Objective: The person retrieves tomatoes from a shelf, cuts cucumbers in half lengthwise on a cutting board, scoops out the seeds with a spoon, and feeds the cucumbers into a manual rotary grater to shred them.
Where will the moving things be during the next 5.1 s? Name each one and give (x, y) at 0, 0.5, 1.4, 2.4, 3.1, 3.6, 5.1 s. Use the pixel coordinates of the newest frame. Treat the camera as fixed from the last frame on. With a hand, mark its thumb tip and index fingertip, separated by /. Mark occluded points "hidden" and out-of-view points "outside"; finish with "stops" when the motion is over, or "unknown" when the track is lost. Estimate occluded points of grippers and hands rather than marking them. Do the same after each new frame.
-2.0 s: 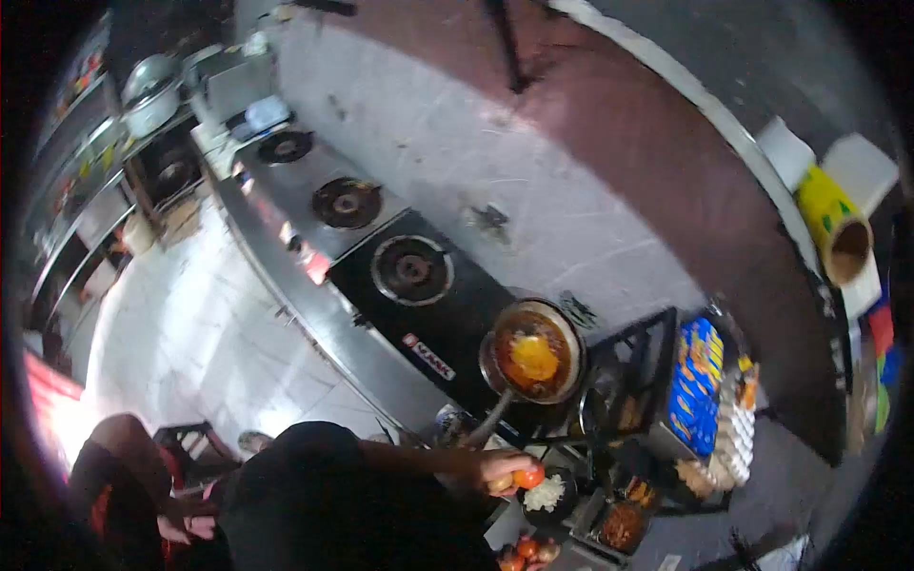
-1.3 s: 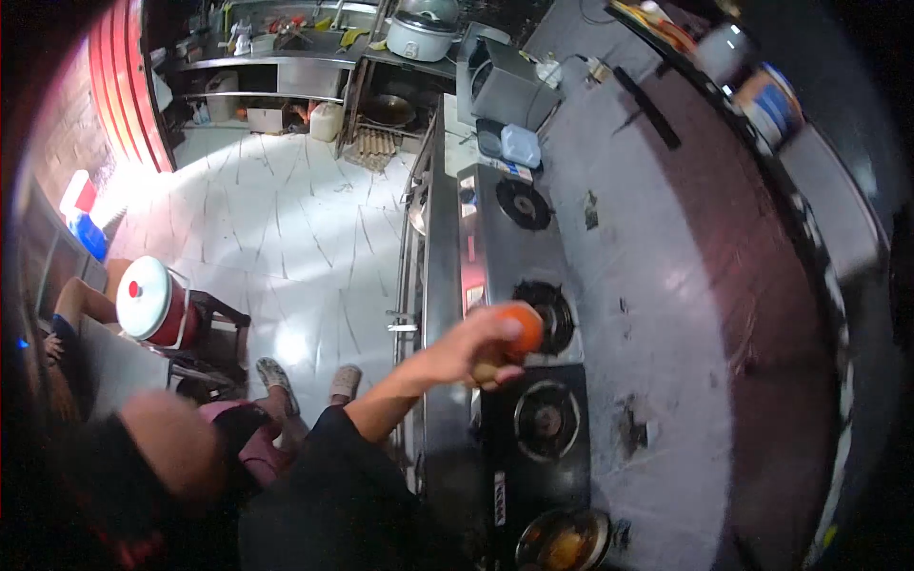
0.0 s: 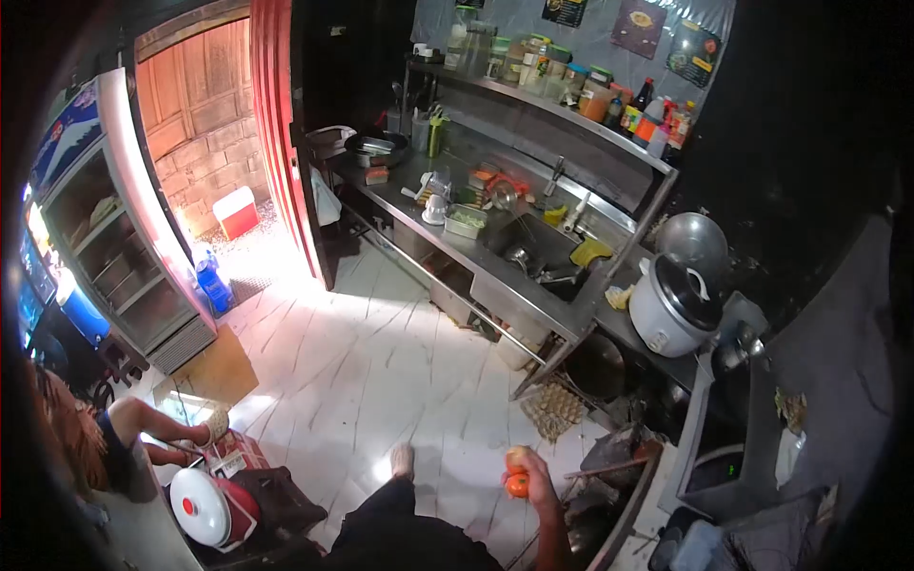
bunch of one tomato and small onions: (355, 442) (336, 346) (414, 157) (417, 171) stops
bunch of two tomatoes and an onion: (516, 474) (496, 366) hidden (433, 173) stops
small steel saucepan: (501, 191) (501, 191) (501, 191) (507, 211) (512, 210) (533, 235) (533, 235)
left hand: (320, 515)/(325, 521) (336, 321)/(338, 333) (420, 152)/(413, 157) (453, 182)/(455, 170) (450, 181)/(461, 177) (438, 162)/(438, 158) (434, 184)/(443, 180)
right hand: (527, 458)/(514, 460) (506, 334)/(500, 345) (452, 149)/(453, 154) (484, 200)/(488, 200) (488, 183)/(493, 182) (483, 183)/(485, 182) (460, 160)/(453, 155)

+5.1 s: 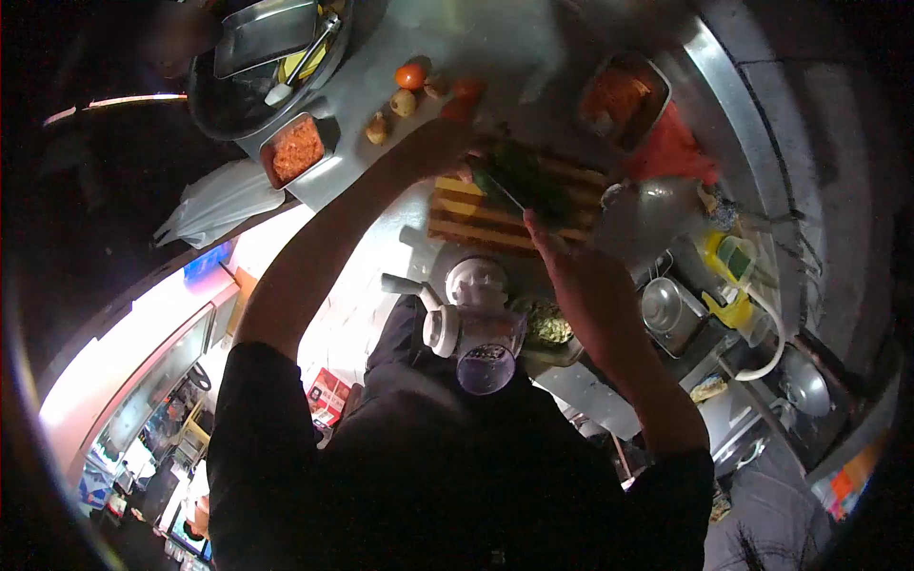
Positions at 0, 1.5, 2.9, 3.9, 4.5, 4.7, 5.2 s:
white-handled kitchen knife: (510, 197) (510, 194) (558, 190) (540, 178) (572, 210) (607, 243) (623, 232)
cucumber half: (503, 187) (502, 191) (512, 197) stops
cucumber half: (534, 180) (534, 180) (539, 192) (526, 183) (538, 195) (541, 193) (545, 208)
left hand: (465, 176)/(494, 146) (475, 188)/(492, 162) (502, 169)/(516, 149) (508, 169)/(526, 154) (516, 182)/(530, 155) (516, 188)/(532, 159) (542, 205)/(566, 171)
right hand: (559, 262)/(530, 209) (534, 224)/(534, 218) (602, 225)/(600, 217) (570, 206)/(571, 205) (603, 240)/(606, 240) (640, 281)/(639, 270) (643, 297)/(647, 287)

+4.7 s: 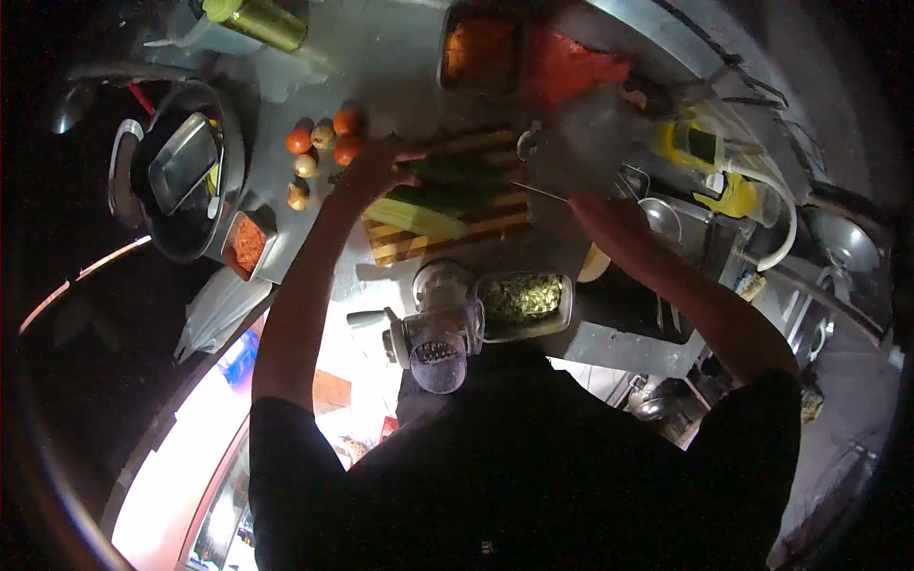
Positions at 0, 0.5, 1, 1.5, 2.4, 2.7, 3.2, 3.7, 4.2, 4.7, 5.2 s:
white-handled kitchen knife: (544, 193) (555, 175) (565, 158) (580, 185) stops
metal spoon: (527, 143) (527, 143) (527, 143) (527, 143) (532, 156) (588, 192) (684, 398) (735, 353) (729, 339) (748, 341) (733, 322)
cucumber half: hidden (463, 181) (450, 167) (404, 129) (344, 467) (450, 496) (618, 371) (657, 308) (680, 306) (690, 307) (702, 296)
left hand: (419, 188)/(423, 155) (447, 192)/(453, 149) (446, 189)/(458, 146) (413, 152)/(407, 133) (324, 527)/(342, 476) (419, 536)/(470, 522) (620, 396)/(637, 369) (667, 335)/(678, 311) (695, 331)/(701, 299) (711, 342)/(709, 301) (722, 335)/(724, 286)
right hand: (587, 215)/(581, 204) (606, 230)/(607, 217) (576, 203)/(580, 183) (494, 204)/(489, 190) (529, 158)/(534, 151) (589, 191)/(596, 183) (688, 392)/(678, 394) (734, 351)/(722, 359) (729, 333)/(722, 335) (747, 334)/(741, 340) (730, 324)/(721, 327)

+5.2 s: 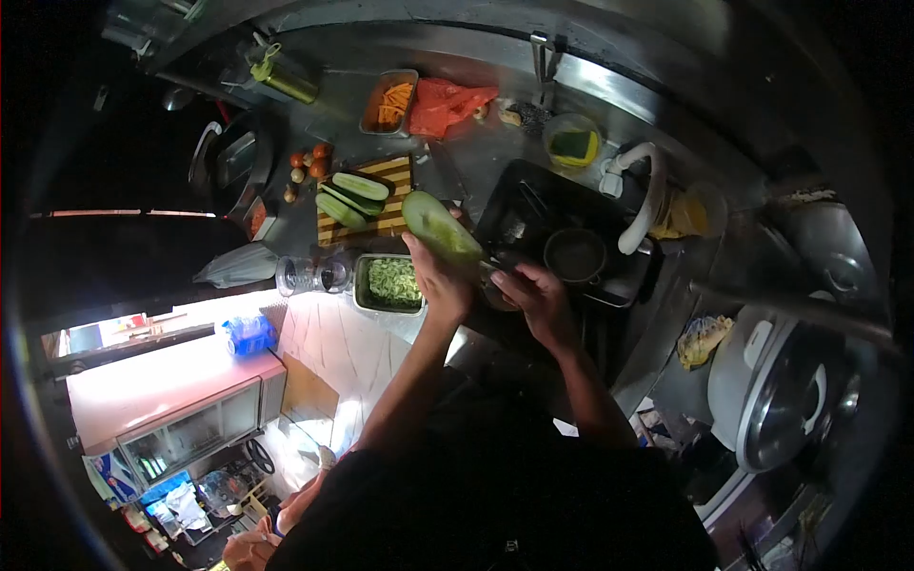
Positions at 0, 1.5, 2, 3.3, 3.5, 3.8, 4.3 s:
metal spoon: (491, 268) (465, 257) (449, 250) (494, 180) (478, 174) (451, 183) (410, 198)
cucumber half: (443, 234) (438, 239) (440, 244) (483, 161) (468, 160) stops
cucumber half: (350, 200) (350, 200) (350, 200) (350, 200) (350, 200) (350, 200) (389, 193)
left hand: (400, 239)/(447, 214) (403, 239)/(440, 217) (413, 247)/(445, 226) (409, 267)/(426, 262) (402, 298)/(417, 295) (380, 318)/(397, 312) (413, 331)/(406, 311)
right hand: (498, 275)/(500, 286) (476, 261)/(476, 273) (465, 253)/(469, 272) (485, 187)/(495, 191) (472, 181)/(478, 174) (386, 200)/(380, 181) (401, 217)/(411, 208)

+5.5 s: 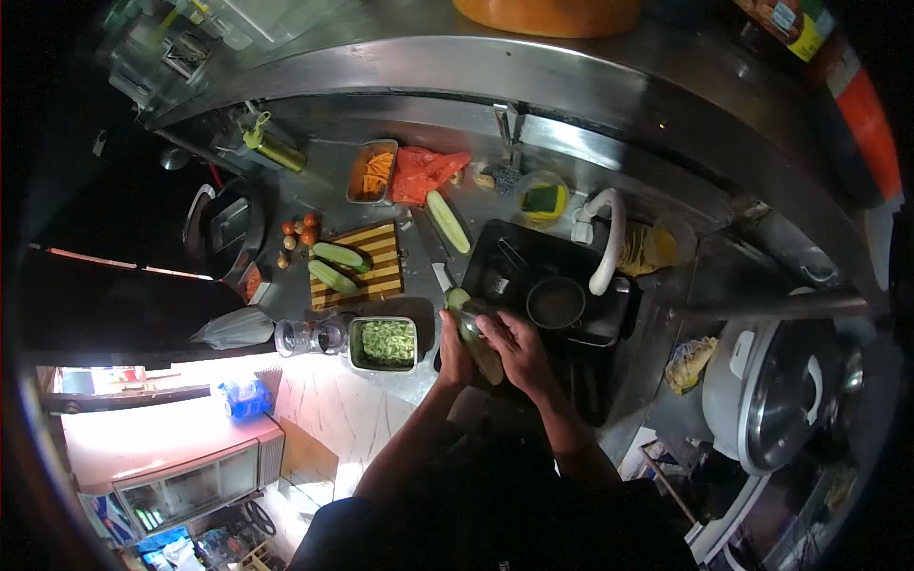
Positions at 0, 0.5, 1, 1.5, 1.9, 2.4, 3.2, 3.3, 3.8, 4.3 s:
metal spoon: (473, 314) (471, 323) (500, 341) (483, 336) (472, 318) (497, 341) (484, 331) (469, 322) (497, 344) (465, 327)
cucumber half: (473, 333) (460, 317) (462, 317) (460, 311) (457, 316) (445, 311) (422, 301) (424, 302) (426, 306) (430, 308)
left hand: (438, 312)/(477, 308) (420, 300)/(459, 292) (418, 300)/(461, 292) (416, 301)/(461, 291) (406, 302)/(452, 289) (396, 300)/(438, 283) (371, 291)/(412, 275) (374, 294)/(414, 277) (373, 302)/(414, 280) (380, 303)/(422, 281)
right hand: (483, 323)/(480, 327) (481, 329)/(475, 322) (510, 343)/(508, 348) (492, 339)/(491, 348) (486, 322)/(482, 333) (502, 343)/(504, 353) (490, 332)/(494, 341) (478, 327)/(481, 338) (497, 341)/(504, 351) (471, 331)/(474, 343)

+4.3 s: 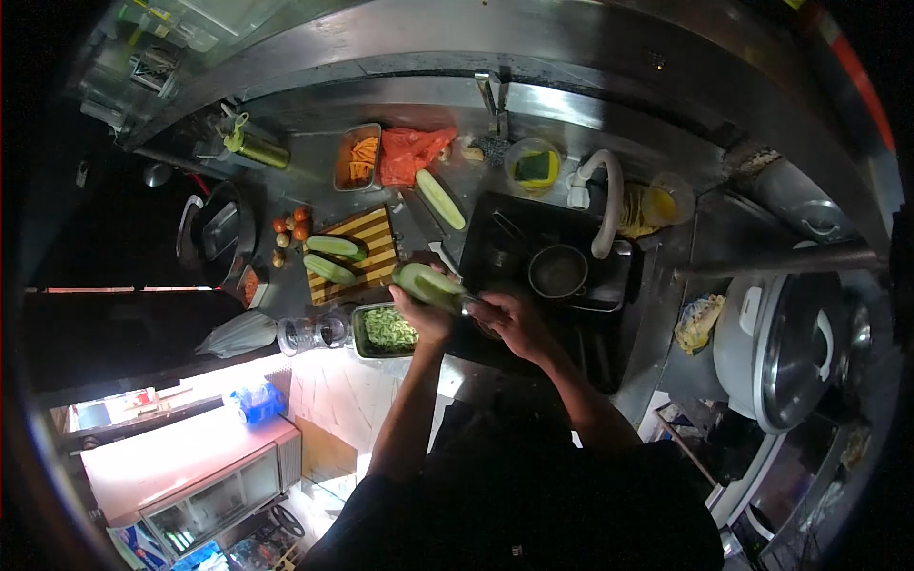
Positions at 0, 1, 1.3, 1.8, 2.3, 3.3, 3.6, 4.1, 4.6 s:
metal spoon: (468, 304) (505, 319) (454, 298) (385, 269) (335, 247) (509, 323) (453, 314) (439, 296) (447, 307)
cucumber half: (430, 288) (424, 291) (438, 302) (420, 214) (414, 202) stops
cucumber half: (334, 247) (334, 247) (334, 247) (334, 247) (327, 245) (455, 340) (448, 320) (438, 293) (440, 295)
left hand: (378, 289)/(419, 262) (367, 288)/(408, 268) (385, 285)/(422, 273) (428, 342)/(437, 334) (395, 375)/(405, 368) (431, 336)/(451, 312) (405, 305)/(447, 295) (402, 288)/(435, 277) (407, 291)/(441, 280)
right hand: (474, 307)/(479, 320) (507, 319)/(517, 331) (476, 320)/(473, 308) (434, 239)/(444, 235) (344, 262)/(342, 243) (528, 312)/(523, 333) (470, 317)/(469, 328) (452, 296)/(444, 291) (458, 309)/(453, 299)

